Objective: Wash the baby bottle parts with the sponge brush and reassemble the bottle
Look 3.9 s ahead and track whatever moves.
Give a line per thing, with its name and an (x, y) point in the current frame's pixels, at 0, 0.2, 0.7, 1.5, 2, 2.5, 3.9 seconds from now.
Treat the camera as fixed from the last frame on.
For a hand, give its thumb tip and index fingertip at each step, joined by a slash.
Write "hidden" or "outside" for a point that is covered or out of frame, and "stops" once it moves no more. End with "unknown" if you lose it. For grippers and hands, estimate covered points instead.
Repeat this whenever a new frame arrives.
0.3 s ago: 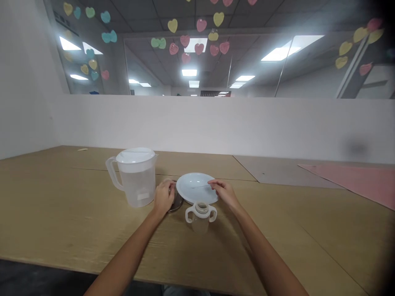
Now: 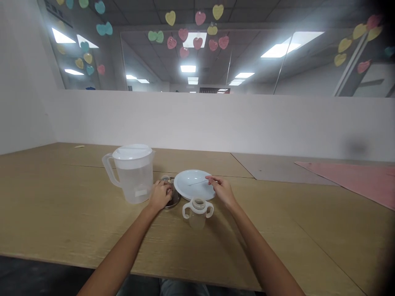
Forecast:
thin wire cleaning brush: (199, 183) (198, 181) (199, 183) (200, 183) (206, 183) (206, 185) (201, 192)
clear silicone nipple: hidden hidden hidden (172, 172) (194, 181) (191, 182) (191, 185)
left hand: (171, 189)/(172, 190) (174, 192)/(173, 189) (173, 190)/(172, 188) (167, 181)/(169, 178) (188, 178)/(191, 175) (192, 183)/(193, 184) (191, 184)/(195, 183)
right hand: (209, 178)/(205, 178) (210, 178)/(205, 178) (208, 178)/(203, 179) (209, 179)/(204, 183) (214, 177)/(211, 182) (213, 184)/(208, 182) (210, 198)/(206, 204)

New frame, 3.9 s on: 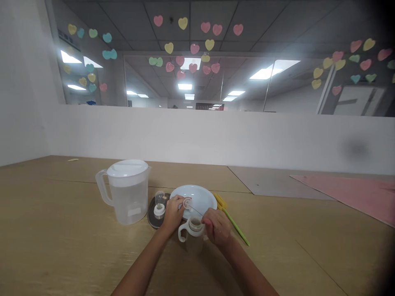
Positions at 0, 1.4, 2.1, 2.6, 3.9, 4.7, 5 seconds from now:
thin wire cleaning brush: (197, 211) (196, 210) (196, 211) (195, 209) (191, 206) (192, 206) (191, 199)
clear silicone nipple: (187, 202) (186, 203) (186, 204) (187, 204) (188, 208) (191, 209) (191, 210)
left hand: (187, 201)/(191, 199) (186, 202)/(190, 201) (186, 202)/(190, 202) (187, 202)/(190, 203) (193, 206)/(196, 214) (192, 205)/(197, 202) (191, 204)/(196, 202)
right hand: (206, 218)/(203, 225) (205, 216)/(203, 223) (204, 217)/(201, 224) (201, 213)/(199, 221) (192, 211)/(190, 215) (193, 228)/(190, 232) (191, 224)/(189, 228)

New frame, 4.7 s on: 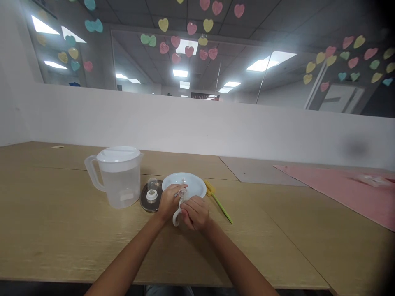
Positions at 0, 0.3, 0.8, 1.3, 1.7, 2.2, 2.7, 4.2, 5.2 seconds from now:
thin wire cleaning brush: (183, 190) (182, 183) (180, 183) (182, 190) (185, 191) (189, 194) (196, 185) (197, 188) (194, 188)
clear silicone nipple: (183, 193) (183, 194) (184, 192) (182, 189) (184, 191) (183, 189) (177, 186) (187, 170) hidden
left hand: (183, 190)/(188, 187) (182, 189)/(188, 187) (182, 188)/(186, 184) (183, 188)/(185, 188) (184, 189)/(186, 191) (183, 188)/(185, 188) (179, 187)/(179, 192) (193, 177)/(193, 182) (175, 191)/(183, 189)
right hand: (184, 209)/(181, 212) (182, 205)/(180, 209) (182, 195)/(184, 198) (185, 192)/(187, 199) (187, 190)/(189, 198) (197, 195)/(198, 208) (224, 187)/(221, 200) (207, 181)/(205, 191) (207, 181)/(203, 190)

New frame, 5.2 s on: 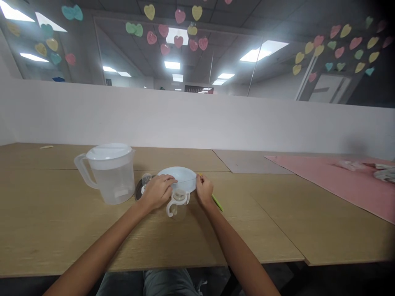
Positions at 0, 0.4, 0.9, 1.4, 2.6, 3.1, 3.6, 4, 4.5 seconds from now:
clear silicone nipple: hidden hidden hidden hidden (183, 183) (177, 181) (183, 184) (179, 181) (186, 173)
white screw collar ring: (144, 189) (147, 189) (150, 188) (175, 171) (190, 182) (182, 185) (189, 181) (186, 184) (185, 181)
left hand: (169, 184)/(177, 182) (149, 183)/(150, 179) (147, 184)/(149, 184) (167, 179)/(173, 173) (178, 184)/(183, 182) (171, 181)/(175, 179) (174, 191)/(180, 185) (173, 188)/(175, 174) (185, 206)/(178, 178)
right hand: (200, 173)/(197, 182) (201, 174)/(198, 179) (201, 175)/(198, 177) (198, 175)/(196, 172) (189, 184)/(187, 179) (179, 189)/(181, 181) (187, 186)/(187, 187) (180, 185)/(185, 176) (185, 180)/(186, 173)

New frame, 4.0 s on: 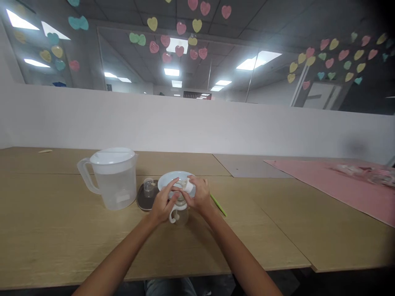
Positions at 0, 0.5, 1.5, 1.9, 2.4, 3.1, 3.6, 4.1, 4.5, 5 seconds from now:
clear silicone nipple: (181, 185) (189, 177) (185, 191) (186, 193) (185, 193) (187, 194) (186, 192) stops
white screw collar ring: (189, 188) (189, 185) (183, 198) stops
left hand: (176, 192)/(178, 178) (188, 211)/(181, 182) (185, 205)/(181, 186) (186, 207)/(182, 189) (186, 205)/(185, 192) (186, 208)/(185, 190) (186, 210)/(182, 190) (176, 202)/(176, 188) (157, 187)/(154, 179) (150, 189)/(150, 178)
right hand: (183, 189)/(188, 180) (188, 185)/(188, 177) (187, 192)/(181, 193) (186, 196)/(185, 192) (181, 209)/(177, 211) (187, 202)/(192, 184) (180, 196)/(186, 186) (185, 204)/(185, 190) (187, 206)/(188, 191) (188, 206)/(187, 192)

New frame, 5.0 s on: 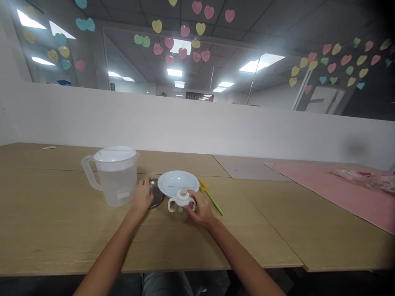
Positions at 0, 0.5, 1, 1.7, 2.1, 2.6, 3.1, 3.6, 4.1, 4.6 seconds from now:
clear dome bottle cap: (149, 186) (188, 187) (186, 188) (186, 192) (186, 191) (184, 190) (187, 192) stops
left hand: (150, 188)/(151, 177) (184, 191)/(183, 178) (182, 190)/(187, 182) (186, 197)/(184, 181) (187, 199)/(184, 182) (185, 203)/(179, 181) (183, 206)/(183, 192) (183, 207)/(182, 191) stops
right hand: (187, 205)/(186, 191) (192, 203)/(198, 184) (185, 206)/(194, 186) (189, 200)/(189, 187) (189, 201)/(188, 192) (191, 199)/(193, 184) (182, 191)/(180, 182) (183, 189)/(180, 182) stops

